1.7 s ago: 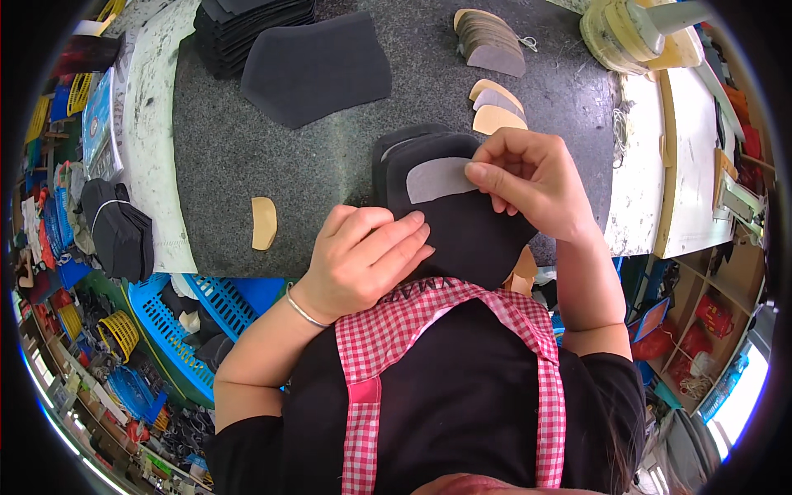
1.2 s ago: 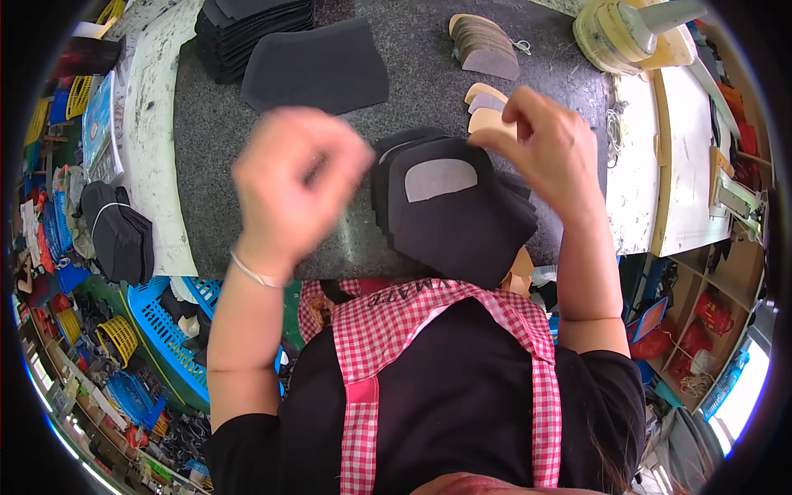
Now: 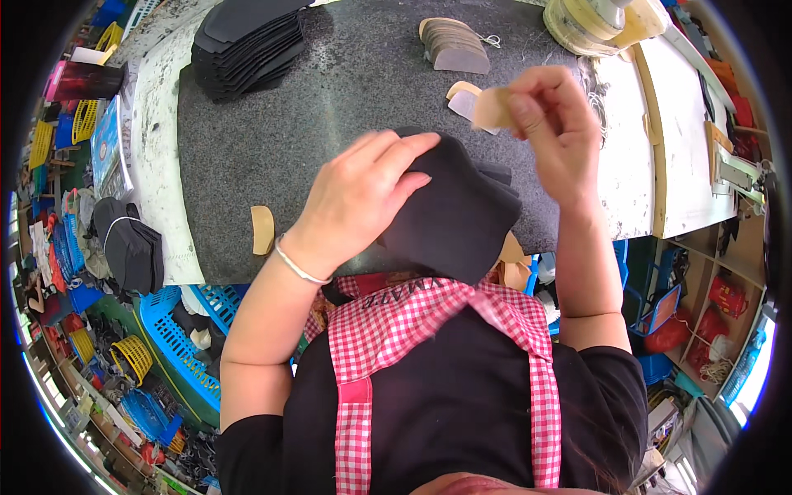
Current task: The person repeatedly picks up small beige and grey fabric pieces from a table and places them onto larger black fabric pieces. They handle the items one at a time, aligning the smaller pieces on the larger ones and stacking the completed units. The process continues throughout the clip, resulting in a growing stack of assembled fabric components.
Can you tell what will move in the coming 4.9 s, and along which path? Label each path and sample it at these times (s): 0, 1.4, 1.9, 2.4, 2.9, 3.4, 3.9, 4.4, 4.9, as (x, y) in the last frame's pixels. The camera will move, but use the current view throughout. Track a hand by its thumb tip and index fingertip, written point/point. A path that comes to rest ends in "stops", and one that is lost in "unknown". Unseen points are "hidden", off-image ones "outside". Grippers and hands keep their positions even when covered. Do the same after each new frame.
grey patch with beige backing: (495, 109) (408, 137) (422, 184) (423, 179) (424, 180) (424, 180) hidden hidden hidden
grey patch with beige backing: (465, 106) (465, 106) (465, 106) (465, 106) (475, 105) (512, 100) (420, 130) (426, 146) (374, 145)
black fabric piece: (448, 208) (425, 210) (425, 210) (425, 210) (425, 210) (425, 210) hidden hidden hidden
black fabric piece: hidden hidden hidden (248, 15) (304, 75) (305, 73) (446, 210) stops
left hand: (425, 179)/(432, 137) (378, 169)/(367, 174) (401, 238)/(402, 229) (353, 128)/(339, 123) (294, 67)/(267, 24) (202, 76)/(201, 45) (433, 162)/(436, 145) (424, 181)/(430, 164) (352, 147)/(366, 168)
right hand: (513, 96)/(509, 89) (474, 220)/(461, 179) (438, 179)/(444, 176) (424, 180)/(471, 160) (481, 124)/(498, 101) (507, 105)/(504, 86) (449, 151)/(441, 129) (450, 168)/(448, 155) (521, 220)/(511, 188)

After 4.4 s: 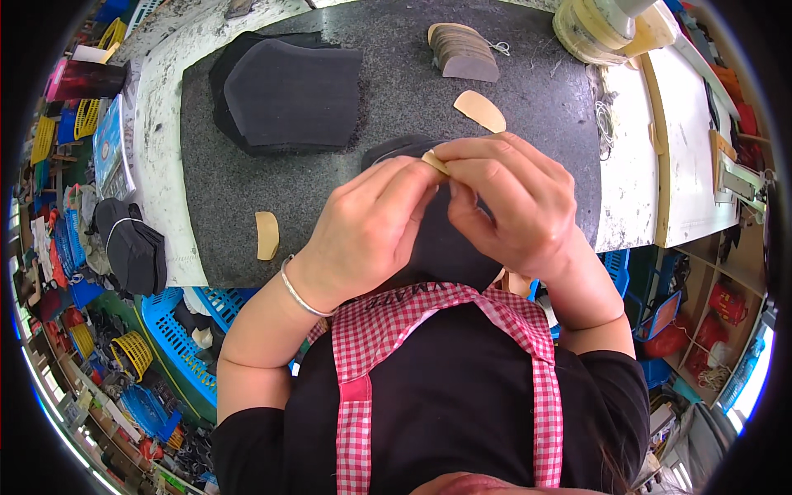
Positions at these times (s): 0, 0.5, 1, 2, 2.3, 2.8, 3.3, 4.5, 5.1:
grey patch with beige backing: (434, 162) (382, 159) (415, 211) (427, 183) (427, 183) (427, 183) (427, 183) hidden hidden
grey patch with beige backing: (480, 111) (480, 111) (480, 111) (482, 109) (471, 115) (502, 102) (538, 102) hidden (381, 121)
black fabric piece: (295, 94) (295, 94) (295, 94) (295, 94) (300, 85) (323, 128) (299, 106) (446, 229) (446, 229)
left hand: (430, 195)/(437, 178) (359, 160)/(372, 181) (374, 202)/(378, 234) (357, 160)/(340, 137) (281, 75)/(244, 54) (291, 91)/(257, 58) (243, 81)/(242, 69) (443, 159)/(439, 147) (361, 149)/(357, 161)
right hand: (458, 182)/(456, 171) (527, 237)/(519, 205) (444, 219)/(463, 194) (470, 130)/(504, 111) (479, 125)/(493, 113) (507, 108)/(507, 99) (543, 101)/(538, 92) (455, 138)/(448, 128) (517, 240)/(492, 173)

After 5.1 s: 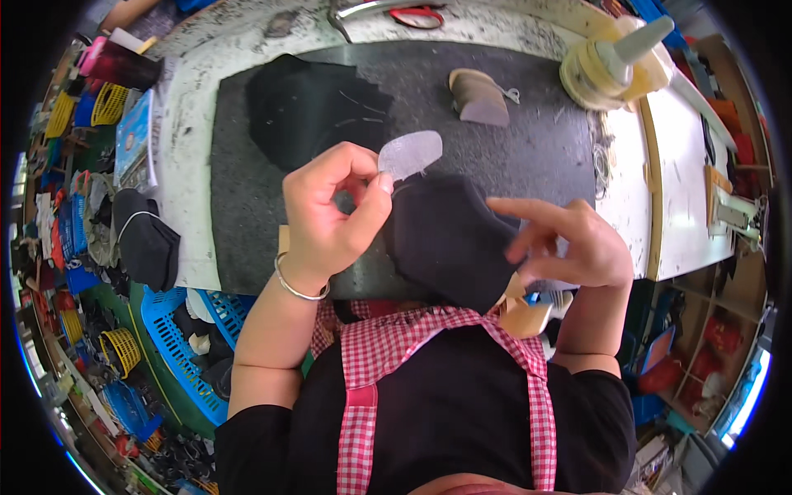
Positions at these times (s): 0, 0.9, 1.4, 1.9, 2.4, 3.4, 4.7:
grey patch with beige backing: (410, 153) (439, 210) (442, 215) (279, 122) (172, 75) (175, 100) (175, 100)
black fabric piece: (452, 241) (452, 241) (448, 261) (274, 161) (175, 107) (167, 120) hidden
stack of black fabric pieces with grey patches: (452, 241) (452, 241) (448, 241) (436, 230) (186, 105) (184, 121) (184, 121)
pile of black fabric pieces with chalk marks: (316, 109) (316, 109) (316, 109) (316, 109) (316, 109) (274, 129) (317, 152)
left hand: (391, 176)/(387, 186) (428, 266)/(430, 256) (433, 269)/(392, 181) (431, 268)/(343, 169) (171, 98)/(177, 95) (290, 153)/(295, 132) (281, 103)/(277, 90)
right hand: (517, 264)/(499, 205) (454, 204)/(466, 189) (442, 251)/(475, 193) (443, 260)/(469, 168) (329, 117)/(344, 41) (313, 258)/(289, 167) (519, 129)/(520, 124)

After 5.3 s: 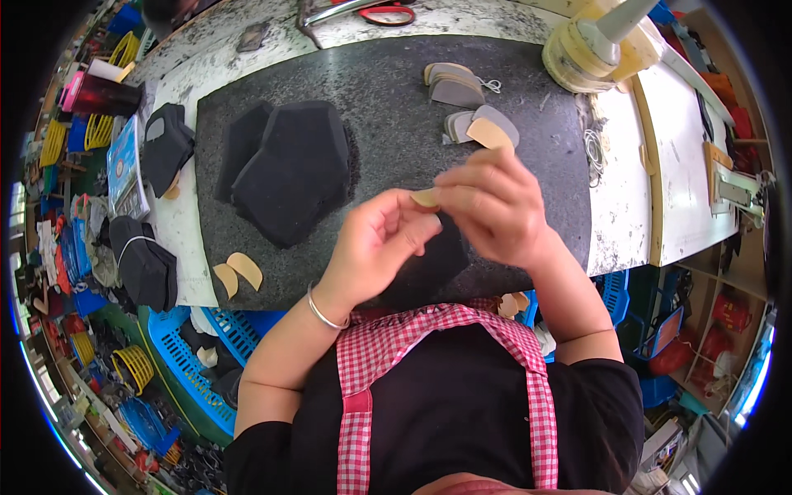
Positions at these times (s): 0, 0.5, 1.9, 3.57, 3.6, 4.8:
grey patch with beige backing: (426, 198) (418, 196) (432, 218) hidden hidden hidden
grey patch with beige backing: (490, 135) (490, 135) (490, 135) (420, 192) (415, 189) (421, 201)
left hand: (426, 224)/(429, 206) (418, 212)/(417, 208) (414, 270)/(412, 245) (421, 215)/(428, 207) (418, 211)/(427, 206) (424, 224)/(419, 217)
right hand: (451, 199)/(442, 186) (430, 215)/(435, 207) (448, 211)/(454, 215) (441, 220)/(435, 198) (437, 219)/(432, 198) (439, 219)/(437, 210)

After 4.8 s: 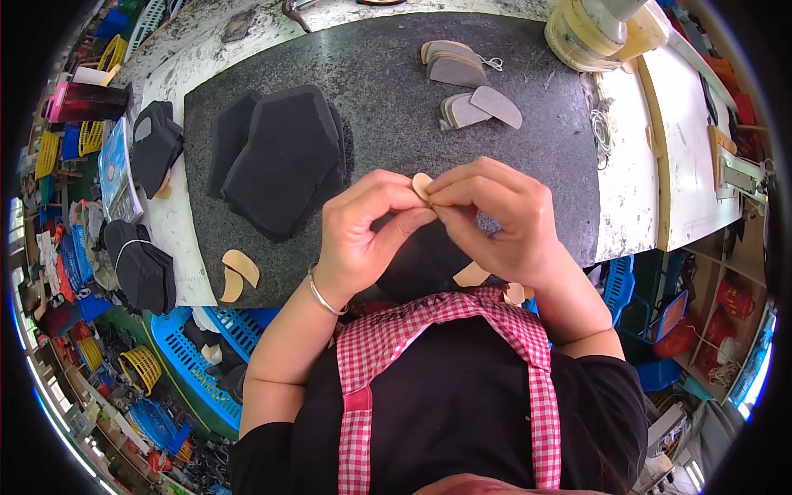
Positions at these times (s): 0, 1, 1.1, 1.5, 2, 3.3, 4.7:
grey patch with beige backing: (423, 187) (441, 204) (441, 206) (437, 203) (436, 202) hidden hidden
black fabric piece: (282, 161) (282, 161) (282, 161) (282, 161) (288, 153) (426, 252) (426, 252)
grey patch with beige backing: (497, 106) (497, 106) (497, 106) (497, 106) (495, 104) (428, 178) (438, 209)
left hand: (427, 211)/(422, 204) (425, 262)/(422, 245) (417, 261)/(417, 247) (413, 249)/(415, 242) (277, 111)/(250, 95) (433, 208)/(434, 200) (393, 218)/(390, 199)
right hand: (443, 206)/(441, 197) (467, 197)/(468, 201) (464, 200)/(466, 204) (458, 198)/(471, 190) (499, 105)/(507, 94) (449, 197)/(445, 187) (454, 174)/(486, 155)

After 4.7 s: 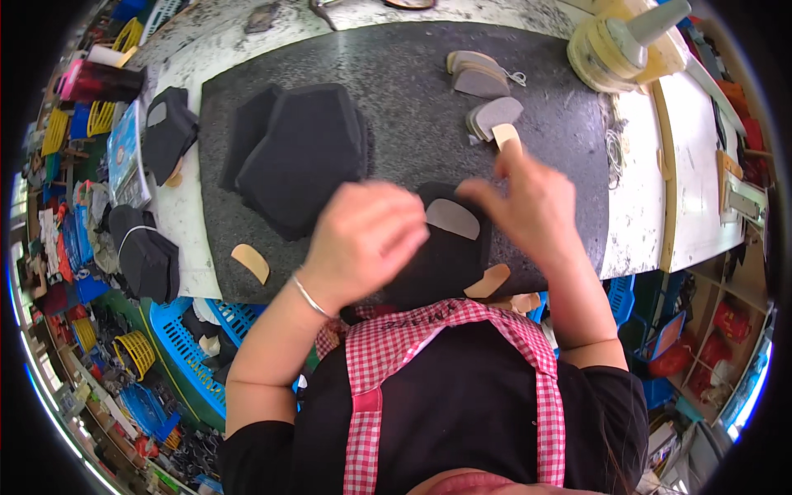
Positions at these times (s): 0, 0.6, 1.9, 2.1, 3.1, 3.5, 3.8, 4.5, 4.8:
black fabric piece: (301, 158) (356, 185) (429, 249) (429, 249) (429, 249) (429, 249) hidden hidden hidden
grey patch with beige backing: (506, 137) (546, 155) (450, 189) (471, 199) (454, 211) (454, 211) hidden hidden hidden
black fabric piece: hidden hidden (304, 157) (304, 157) (313, 154) (324, 158) (461, 251) (454, 271) (454, 271)
grey patch with beige backing: hidden (504, 118) (504, 118) (504, 118) (503, 117) (533, 136) (533, 156) (466, 195) (467, 196)
beige backing paper: hidden hidden (540, 249) (511, 275) (511, 275) (511, 275) (511, 275) hidden hidden
left hand: (410, 224)/(409, 205) (316, 128)/(321, 114) (418, 207)/(412, 211) (447, 226)/(441, 226) (331, 112)/(298, 88) (299, 106)/(298, 92) (447, 210)/(459, 182) (446, 214)/(449, 209) (451, 220)/(453, 211)
right hand: (472, 184)/(504, 168) (548, 153)/(546, 137) (561, 222)/(542, 209) (476, 247)/(485, 220) (499, 129)/(495, 100) (529, 123)/(530, 117) (512, 158)/(513, 144) (467, 217)/(472, 202) (469, 213)/(476, 201)

